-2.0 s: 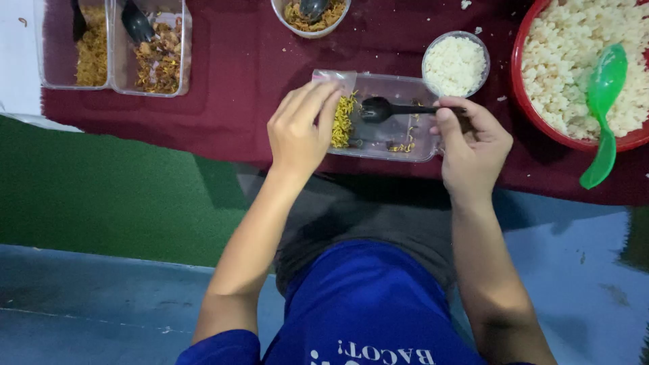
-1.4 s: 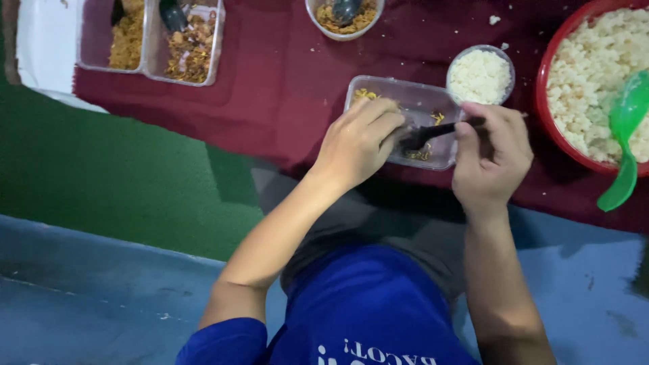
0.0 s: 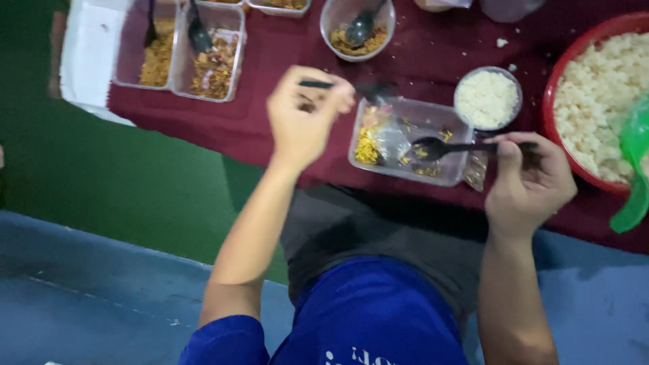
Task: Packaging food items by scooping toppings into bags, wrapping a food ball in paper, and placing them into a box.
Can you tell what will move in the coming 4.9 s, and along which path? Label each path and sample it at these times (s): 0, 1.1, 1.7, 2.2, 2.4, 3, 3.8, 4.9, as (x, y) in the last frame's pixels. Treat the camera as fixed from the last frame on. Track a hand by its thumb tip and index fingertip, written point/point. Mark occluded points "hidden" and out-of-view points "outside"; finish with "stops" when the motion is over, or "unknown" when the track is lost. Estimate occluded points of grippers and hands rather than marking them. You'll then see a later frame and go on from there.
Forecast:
black plastic spork: (461, 148) (452, 147) (477, 152) (455, 159) (450, 156) (450, 156) (450, 156) (454, 161)
black plastic spork: (343, 88) outside outside outside outside outside outside hidden
small zip bag for yellow noodles: (387, 132) (387, 132) (387, 132) (401, 141) (403, 129) (433, 202) (423, 198) (369, 122)
left hand: (348, 86)/(336, 83) outside (352, 123)/(354, 119) (381, 135)/(379, 128) (385, 135)/(381, 135) (421, 217)/(438, 199) (410, 207)/(412, 204) (362, 139)/(361, 141)
right hand: (509, 135)/(512, 137) (503, 134)/(501, 139) (541, 159)/(535, 157) (482, 174)/(494, 165) (497, 175)/(516, 166) (432, 200)/(427, 190) (430, 202)/(427, 193) (465, 180)/(488, 163)

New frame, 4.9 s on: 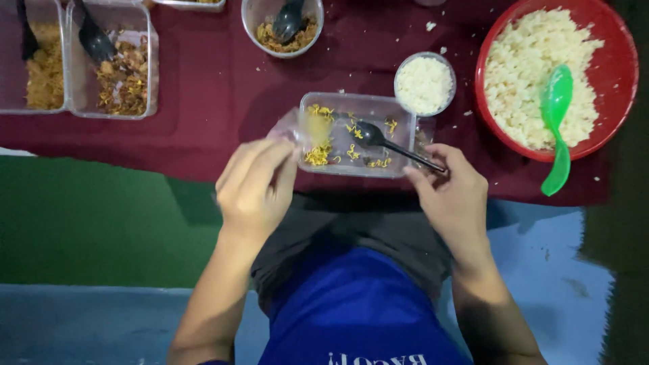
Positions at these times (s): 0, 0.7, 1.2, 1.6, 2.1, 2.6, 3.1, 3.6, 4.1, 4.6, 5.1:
clear rectangular tub of yellow noodles: (357, 135) (360, 133) (365, 134) (370, 136) (366, 139) (366, 139) (366, 139) (366, 139) (370, 140) stops
black plastic spork: (396, 149) (371, 150) (365, 146) (383, 144) (456, 139) (439, 144) (427, 144) (457, 127) (395, 144) (371, 148) (425, 145)
small zip bag for yellow noodles: (302, 128) (316, 100) (322, 97) (330, 100) (361, 120) (365, 121) (366, 127) (348, 127) (323, 110) (328, 112) (337, 120)
left hand: (298, 146)/(298, 148) (312, 112)/(311, 109) (319, 111)/(318, 109) (330, 110)/(328, 110) (345, 129)/(346, 143) (358, 142)/(362, 143) (351, 147)/(367, 136) (337, 140)/(352, 131) (316, 128)/(311, 130) (327, 129)/(322, 129) (334, 131)/(337, 125)
right hand: (409, 168)/(427, 149) (393, 157)/(388, 154) (391, 145)/(381, 140) (422, 142)/(413, 136) (520, 135)/(506, 137) (472, 149)/(464, 146) (464, 143)/(451, 144) (513, 125)/(499, 125) (428, 144)/(420, 141) (405, 144)/(393, 139) (469, 139)/(461, 139)

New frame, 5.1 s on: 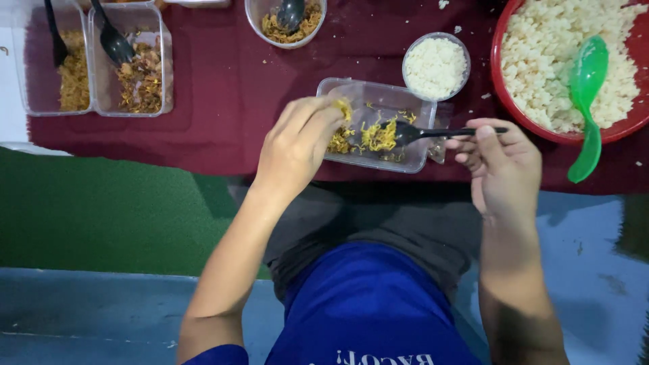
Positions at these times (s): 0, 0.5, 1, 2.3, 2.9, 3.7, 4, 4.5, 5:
black plastic spork: (436, 133) (469, 113) (443, 116) (443, 129) (451, 131) (398, 140) (400, 141) (409, 136) (456, 127)
small zip bag for yellow noodles: (342, 109) (374, 116) (374, 120) (376, 132) (373, 132) (334, 104) (335, 106) (340, 110) (354, 115)
left hand: (335, 121)/(338, 115) (365, 125)/(378, 117) (360, 133)/(364, 133) (368, 123)/(376, 135) (356, 125)/(374, 132) (331, 116)/(330, 119) (332, 118)/(332, 121) (334, 117)/(333, 120) (353, 132)/(355, 122)
right hand: (481, 124)/(473, 125) (525, 105)/(509, 104) (476, 109)/(469, 108) (483, 112)/(469, 114) (495, 113)/(480, 118) (427, 130)/(414, 133) (432, 130)/(423, 131) (444, 127)/(434, 124) (509, 111)/(497, 115)

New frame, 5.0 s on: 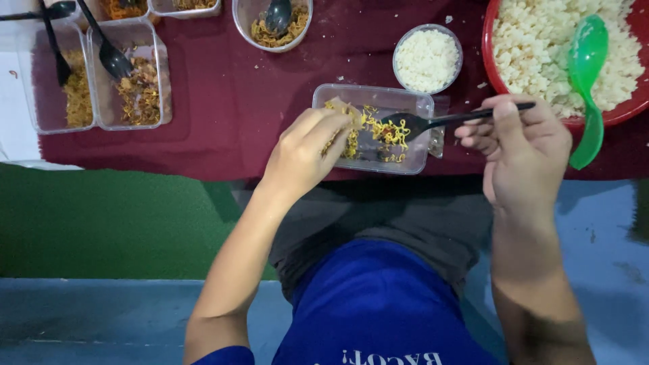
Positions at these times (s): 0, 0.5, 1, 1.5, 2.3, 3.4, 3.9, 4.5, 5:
black plastic spork: (449, 120) (419, 94) (388, 98) (387, 110) (423, 109) (405, 127) (445, 111) (393, 131) (439, 131)
small zip bag for yellow noodles: (345, 114) (351, 120) (352, 125) (353, 124) (348, 131) (331, 115) (355, 122) (346, 128) (333, 116)
left hand: (345, 130)/(346, 121) (349, 139)/(357, 131) (359, 141)/(353, 134) (353, 143)/(350, 136) (331, 141)/(329, 139) (322, 116)/(322, 114) (351, 126)/(356, 128) (341, 131)/(347, 132) (328, 123)/(327, 124)
right hand: (502, 99)/(490, 104) (450, 67)/(442, 74) (409, 84)/(402, 86) (408, 102)/(401, 101) (453, 108)/(443, 106) (443, 115)/(431, 111) (506, 91)/(496, 98) (416, 137)/(408, 130) (473, 111)/(466, 114)

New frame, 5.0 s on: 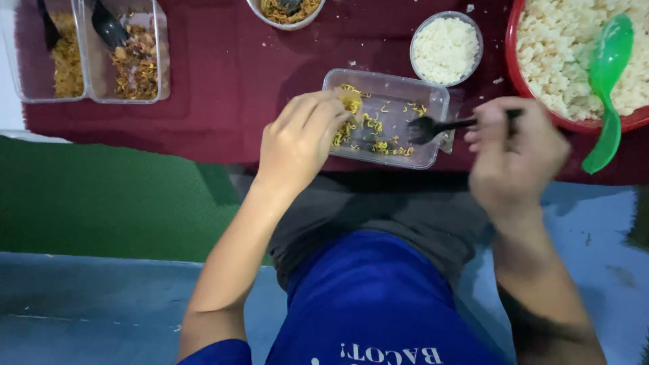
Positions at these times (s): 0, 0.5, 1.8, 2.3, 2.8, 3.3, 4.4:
black plastic spork: (456, 125) (387, 129) (424, 132) (404, 135) (426, 132) (402, 125) (189, 42)
small zip bag for yellow noodles: (347, 102) (347, 102) (371, 120) (366, 119) (368, 119) (370, 114) (390, 170)
left hand: (340, 109)/(340, 110) (350, 109)/(339, 113) (354, 131)/(361, 130) (353, 128)/(364, 124) (353, 124)/(362, 124) (363, 125)/(369, 115) (395, 171)/(389, 155)
right hand: (496, 106)/(487, 109) (414, 123)/(405, 118) (450, 143)/(444, 134) (425, 148)/(418, 143) (460, 142)/(449, 133) (423, 133)/(415, 127) (393, 170)/(395, 165)

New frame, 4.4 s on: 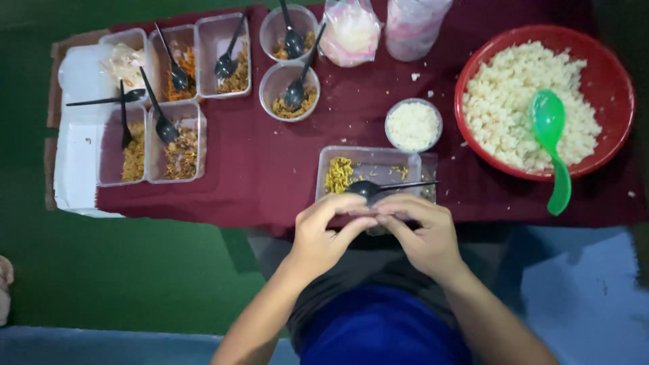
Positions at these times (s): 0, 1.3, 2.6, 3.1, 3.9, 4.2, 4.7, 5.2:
clear rectangular tub of yellow noodles: (369, 177) (368, 181) (223, 143) stops
small zip bag for yellow noodles: (372, 216) (407, 204) (385, 217) (361, 209) (328, 185) (343, 194) (330, 187) (305, 185)
small zip bag of brown topping: (429, 176) (429, 176) (429, 176) (429, 176) (397, 190) (374, 191) (348, 182) (320, 181)
left hand: (374, 216)/(367, 203) (330, 166)/(320, 161) (215, 186)/(197, 199) (376, 217)/(377, 211) (341, 185)/(340, 175) (343, 184)/(354, 173) (358, 191)/(350, 176) (322, 180)/(322, 171)
right hand: (376, 217)/(377, 213) (427, 190)/(429, 193) (397, 210)/(398, 203) (383, 206)/(391, 194) (404, 194)/(400, 179) (381, 189)/(380, 176) (391, 174)/(418, 158) (385, 149)/(426, 110)

